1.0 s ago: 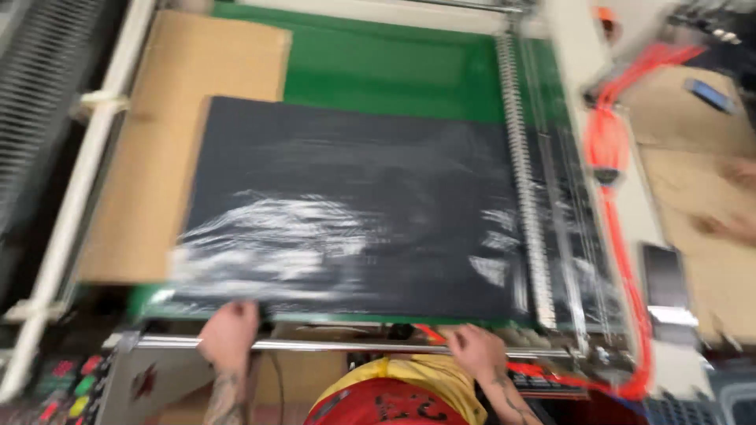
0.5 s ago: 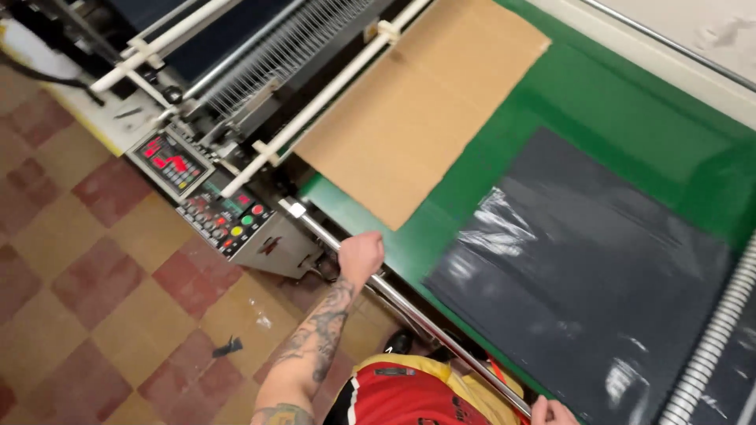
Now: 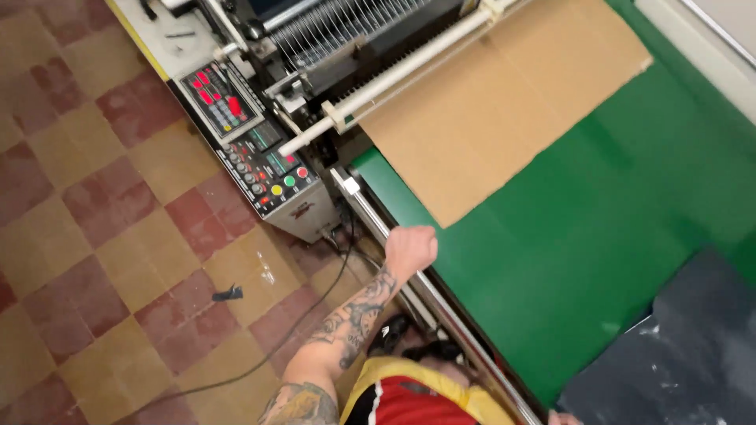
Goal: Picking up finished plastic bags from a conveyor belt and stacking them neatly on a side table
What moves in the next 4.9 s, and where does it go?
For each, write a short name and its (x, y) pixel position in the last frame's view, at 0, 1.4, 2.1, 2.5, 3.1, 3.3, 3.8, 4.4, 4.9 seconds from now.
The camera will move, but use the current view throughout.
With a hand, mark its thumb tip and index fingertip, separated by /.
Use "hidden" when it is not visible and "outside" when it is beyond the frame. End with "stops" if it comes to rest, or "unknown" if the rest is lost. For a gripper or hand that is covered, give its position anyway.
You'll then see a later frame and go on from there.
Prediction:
black plastic bag: hidden hidden hidden hidden (513, 173) (576, 245) (624, 281) (586, 273) (738, 406)
left hand: (428, 237)/(421, 249) (442, 269)/(434, 277) (473, 295)/(452, 303) (463, 297)/(444, 294) (440, 281)/(426, 282) (433, 264)/(420, 270) (450, 256)/(446, 238) (442, 255)/(426, 258) (444, 253)/(428, 258)

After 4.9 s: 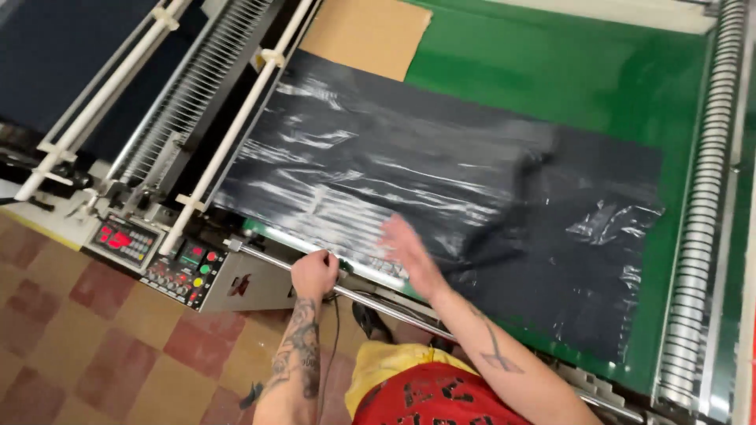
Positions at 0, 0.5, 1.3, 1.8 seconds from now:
black plastic bag: (384, 177) (440, 203) (447, 201) hidden
right hand: (410, 234)/(399, 214) (499, 286)/(541, 268) (483, 274)/(513, 258) (415, 239)/(431, 212)

